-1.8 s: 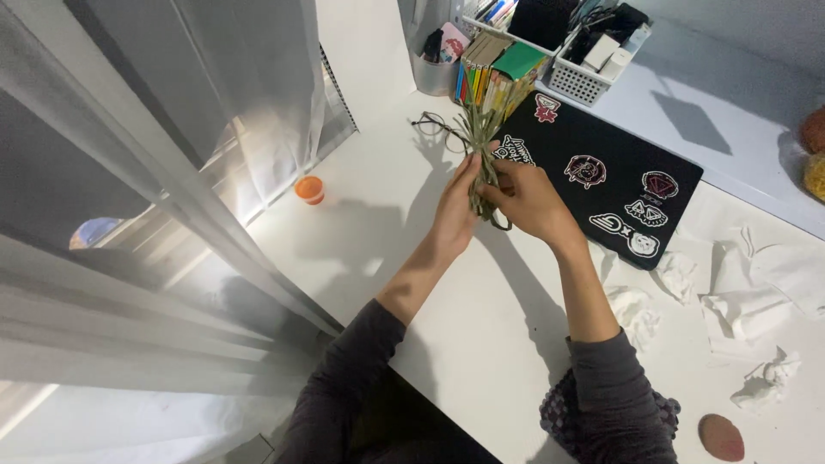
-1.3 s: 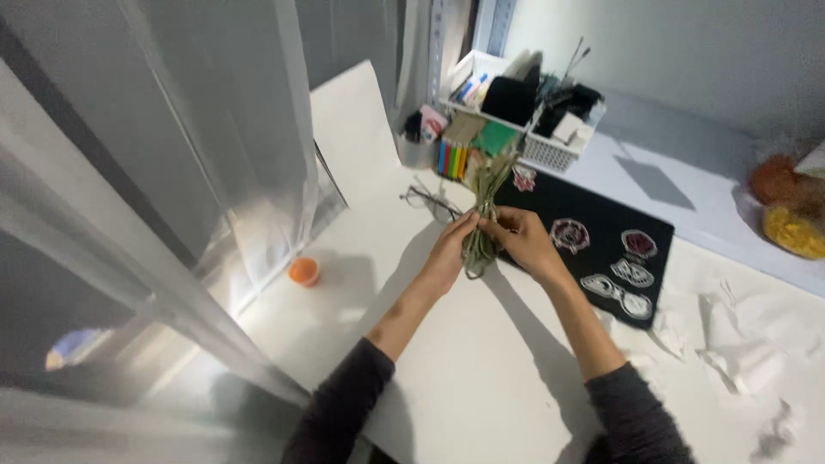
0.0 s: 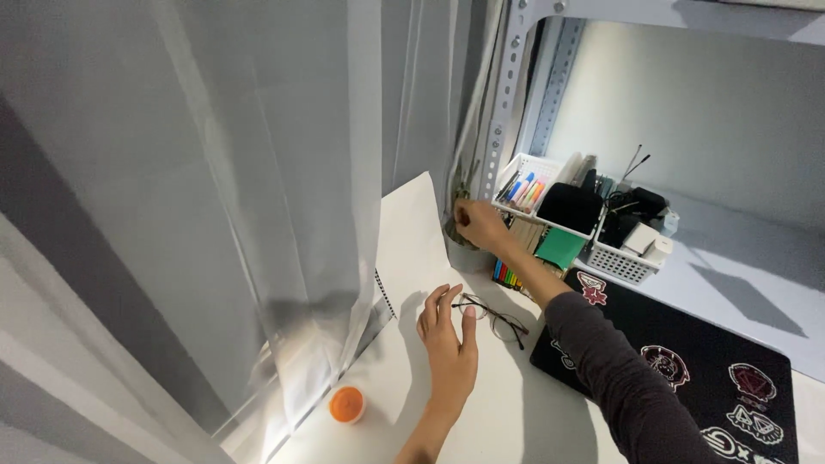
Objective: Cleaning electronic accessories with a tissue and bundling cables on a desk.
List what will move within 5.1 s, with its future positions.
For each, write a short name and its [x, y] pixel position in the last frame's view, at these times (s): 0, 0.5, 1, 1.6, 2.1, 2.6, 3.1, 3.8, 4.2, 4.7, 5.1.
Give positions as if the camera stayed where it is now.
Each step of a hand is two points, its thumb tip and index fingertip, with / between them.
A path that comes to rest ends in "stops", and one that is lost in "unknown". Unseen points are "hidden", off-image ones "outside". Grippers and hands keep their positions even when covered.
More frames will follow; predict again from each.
left hand: [470, 308]/[459, 288] [465, 305]/[457, 286] [463, 306]/[455, 286] [466, 303]/[456, 282] [507, 337]/[504, 320] outside outside outside outside outside outside
right hand: [458, 226]/[461, 219] [455, 235]/[458, 221] [445, 221]/[444, 207] [469, 243]/[464, 240] [566, 330]/[558, 321] outside outside outside outside/[502, 439] outside outside

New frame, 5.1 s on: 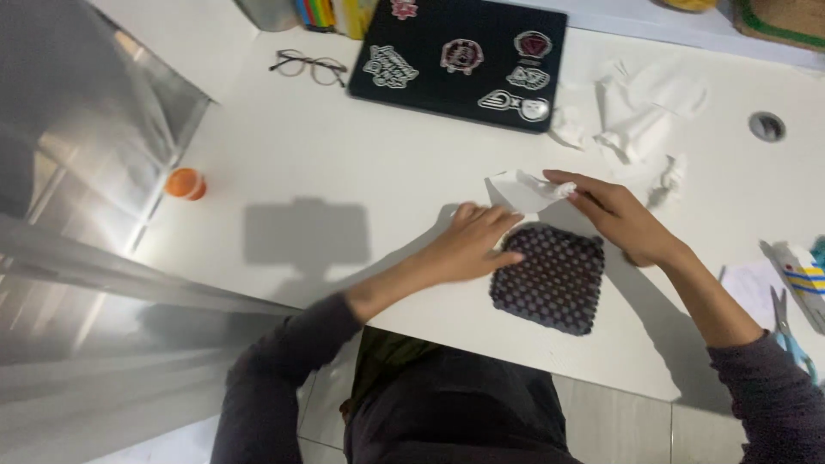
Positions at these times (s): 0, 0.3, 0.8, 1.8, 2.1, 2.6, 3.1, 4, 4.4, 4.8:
dark woven pot holder: [548, 277] [573, 289] [391, 227] [394, 178] stops
crumpled white tissue: [528, 192] [575, 194] [440, 345] hidden hidden hidden hidden hidden hidden hidden
large white tissue: [629, 119] [629, 119] [629, 119] [629, 119] [586, 128] [554, 149] [508, 187] [632, 206] [628, 235] [630, 262]
twisted white tissue: [669, 180] [669, 180] [669, 180] [669, 180] [669, 180] [669, 180] [673, 161] hidden hidden hidden
white face mask: [668, 88] [668, 88] [668, 88] [675, 86] [610, 121] [683, 133] [671, 108] stops
blue-handled scissors: [788, 338] [788, 338] [788, 338] [788, 338] [788, 338] [788, 338] [788, 338] [788, 338] [802, 292] [779, 298]
left hand: [517, 258]/[521, 223] [554, 280]/[561, 261] [376, 205]/[370, 195] [660, 115]/[659, 55] [629, 137]/[629, 111] [575, 148]/[561, 128] [536, 176]/[526, 173] [649, 201]/[650, 203] [663, 221]/[664, 228] [661, 255]/[659, 258]
right hand: [568, 196]/[545, 174] [615, 205]/[595, 180] [483, 329]/[436, 336] [714, 28]/[719, 34] [643, 101]/[669, 82] [738, 71]/[770, 48] [711, 146]/[698, 102] [742, 158]/[701, 158] [796, 281]/[810, 251] [753, 280]/[780, 282]

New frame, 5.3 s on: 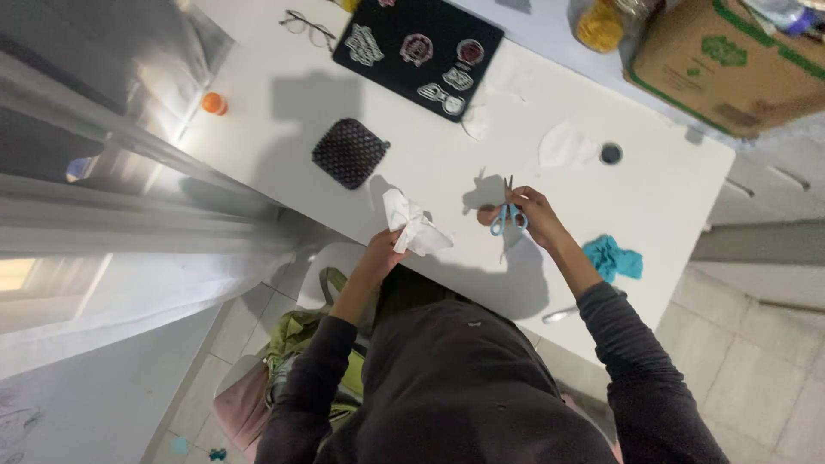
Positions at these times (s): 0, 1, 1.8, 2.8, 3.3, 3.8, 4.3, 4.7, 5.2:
dark woven pot holder: [349, 152] [349, 152] [349, 152] [349, 152] [346, 155] [347, 176] [371, 170] [390, 168] [413, 143]
large white tissue: [412, 224] [283, 98] [285, 99] [424, 200] [449, 203] [430, 165] [514, 115] [508, 105] [497, 169]
small balled white tissue: [476, 122] [476, 122] [476, 122] [476, 122] [476, 122] [476, 122] [504, 121] [539, 150] [584, 188]
flat white tissue: [512, 77] [512, 77] [512, 77] [512, 77] [512, 77] [512, 77] [512, 77] [525, 114] [620, 164]
blue-handled scissors: [508, 211] outside hidden outside stops
left hand: [413, 251]/[412, 224] [279, 108]/[290, 103] [291, 106]/[301, 104] [388, 206]/[379, 184] [365, 196]/[357, 173] [364, 212]/[354, 194] [388, 206]/[378, 184] [404, 205]/[396, 184] [430, 181]/[426, 157]
right hand: [509, 194]/[509, 198] outside outside [444, 210]/[427, 187] [455, 220]/[437, 205] [425, 183]/[411, 162] [511, 140]/[516, 114] [492, 114]/[498, 85] [507, 193]/[501, 172]

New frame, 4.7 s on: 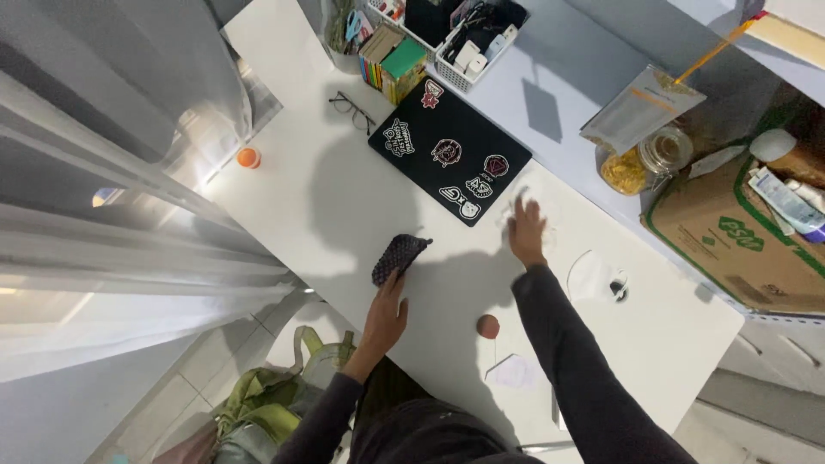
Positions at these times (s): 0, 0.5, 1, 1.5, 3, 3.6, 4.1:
dark woven pot holder: [398, 258] [426, 242] [463, 256] [490, 327] stops
large white tissue: [526, 214] [505, 277] [550, 305] [558, 325] [524, 454] stops
small balled white tissue: [550, 265] [589, 314] [589, 314] [589, 314] hidden hidden hidden
flat white tissue: [541, 224] [629, 297] [629, 297] [629, 297] hidden hidden hidden
left hand: [405, 298]/[401, 274] [436, 280]/[436, 254] [468, 296]/[469, 264] [462, 360]/[472, 349] [304, 418]/[286, 348] [312, 418]/[294, 347] [312, 427]/[296, 355]
right hand: [509, 217]/[520, 193] [511, 302]/[508, 282] [536, 317]/[539, 291] [541, 334]/[539, 326] [393, 409]/[353, 349] [391, 414]/[352, 358] [392, 415]/[353, 360]

